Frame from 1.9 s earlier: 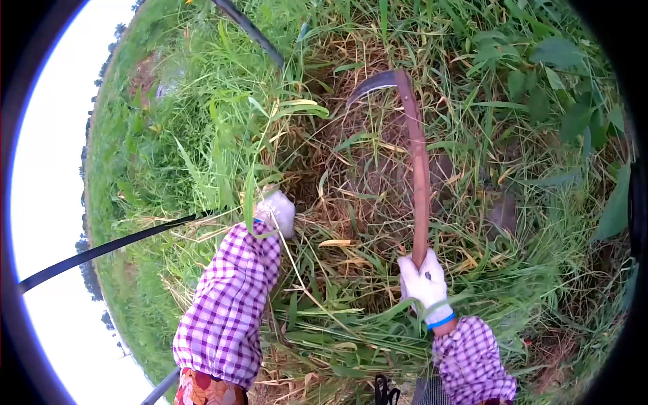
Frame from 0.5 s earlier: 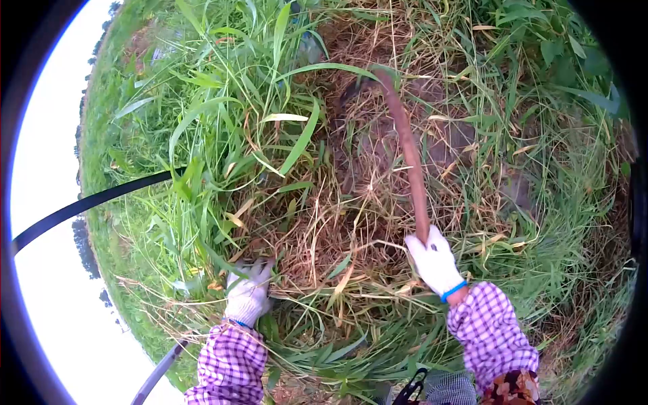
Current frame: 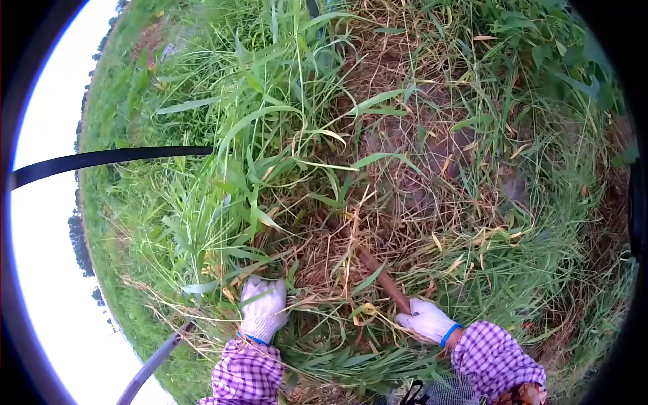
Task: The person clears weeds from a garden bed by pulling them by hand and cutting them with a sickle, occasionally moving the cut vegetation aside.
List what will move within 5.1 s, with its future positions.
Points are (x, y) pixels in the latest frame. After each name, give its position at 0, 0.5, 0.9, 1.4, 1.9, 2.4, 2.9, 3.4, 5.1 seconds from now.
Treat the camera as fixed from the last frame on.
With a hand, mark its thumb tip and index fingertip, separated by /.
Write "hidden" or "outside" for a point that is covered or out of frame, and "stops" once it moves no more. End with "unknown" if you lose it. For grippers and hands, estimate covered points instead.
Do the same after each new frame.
wooden-handled sickle: (367, 258) (367, 254) (398, 248) (371, 264) (356, 254) (340, 234) (435, 274) (324, 188) (375, 292)
bundle of green and dry weeds: (299, 289) (300, 288) (295, 293) (263, 269) (284, 269) (293, 293) (310, 300) (279, 297) (297, 266)
left hand: (279, 300)/(277, 284) (257, 297)/(257, 279) (253, 290)/(254, 278) (260, 273)/(260, 267) (288, 335)/(283, 333) (303, 351)/(303, 351) (288, 340)/(288, 336) (273, 340)/(273, 337) (273, 226)/(287, 217)
right hand: (398, 316)/(406, 313) (393, 288)/(395, 288) (418, 322)/(423, 321) (387, 322)/(397, 319) (350, 328)/(359, 330) (411, 307)/(423, 300) (438, 360)/(446, 359) (327, 236)/(338, 233) (398, 362)/(397, 354)

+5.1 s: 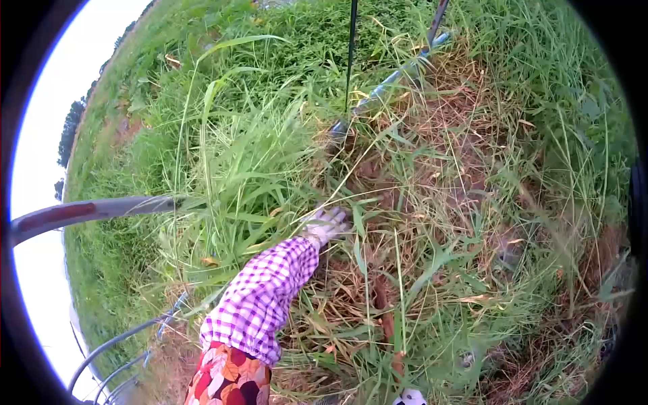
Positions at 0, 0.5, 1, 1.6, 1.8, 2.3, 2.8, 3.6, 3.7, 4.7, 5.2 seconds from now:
wooden-handled sickle: (387, 319) (386, 334) (354, 392) outside outside outside (484, 319) outside outside (374, 386) outside
bundle of green and dry weeds: (314, 263) (321, 254) (288, 299) (368, 376) (354, 372) (323, 345) (315, 336) (326, 321) (320, 327) (335, 323) (371, 363)
left hand: (310, 210)/(325, 207) (312, 238)/(309, 234) (270, 386)/(265, 363) outside outside (253, 390)/(256, 386) (240, 385)/(240, 384) (256, 348)/(257, 343) (254, 364)/(249, 358) (250, 356)/(249, 350) outside/(335, 403)
right hand: (389, 394)/(388, 385) (388, 404)/(389, 399) outside unknown

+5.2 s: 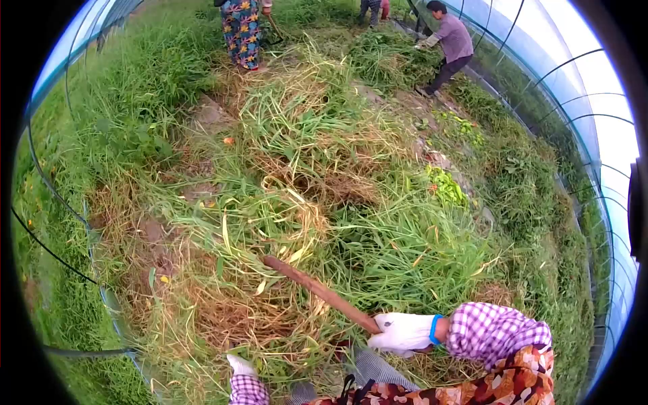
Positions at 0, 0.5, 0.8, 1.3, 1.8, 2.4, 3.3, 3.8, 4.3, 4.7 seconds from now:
wooden-handled sickle: (314, 286) (575, 243) (505, 269) (415, 212) (352, 128) (185, 339) (310, 206) (235, 388) (311, 201) (326, 196)
bundle of green and dry weeds: (248, 309) (418, 157) (408, 196) (343, 215) stops
left hand: (231, 342)/(242, 340) (500, 145)/(492, 153) (440, 208)/(424, 209) (177, 386)/(170, 379) outside outside outside outside outside outside
right hand: (370, 344)/(382, 343) (572, 328)/(574, 325) (489, 334)/(491, 334) (412, 258)/(416, 258) (375, 244)/(379, 241) (225, 329)/(223, 322) (361, 228)/(365, 220) (262, 363)/(260, 356) (363, 204)/(364, 196) (367, 221)/(370, 212)

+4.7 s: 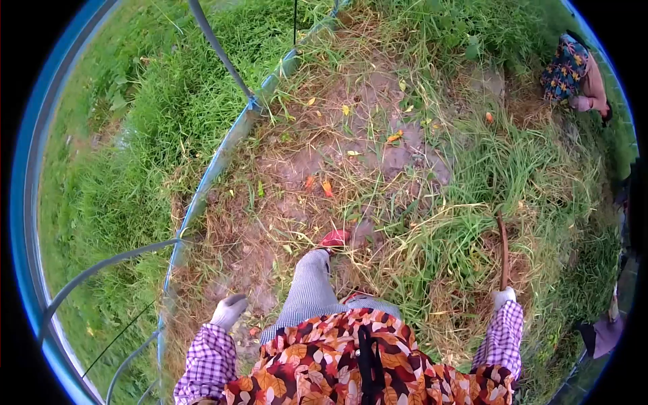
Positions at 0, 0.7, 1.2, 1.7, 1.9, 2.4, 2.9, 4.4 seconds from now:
wooden-handled sickle: (504, 248) (496, 220) (459, 236) (462, 228) (466, 221) (454, 174) (423, 93) (507, 118)
left hand: (245, 303)/(244, 298) (206, 233)/(204, 227) outside outside outside outside outside outside
right hand: (494, 293)/(500, 291) (470, 275)/(469, 283) (427, 295)/(427, 301) (411, 283)/(410, 291) (419, 269)/(416, 278) (422, 208)/(421, 216) (419, 123)/(425, 131) (496, 147)/(502, 156)

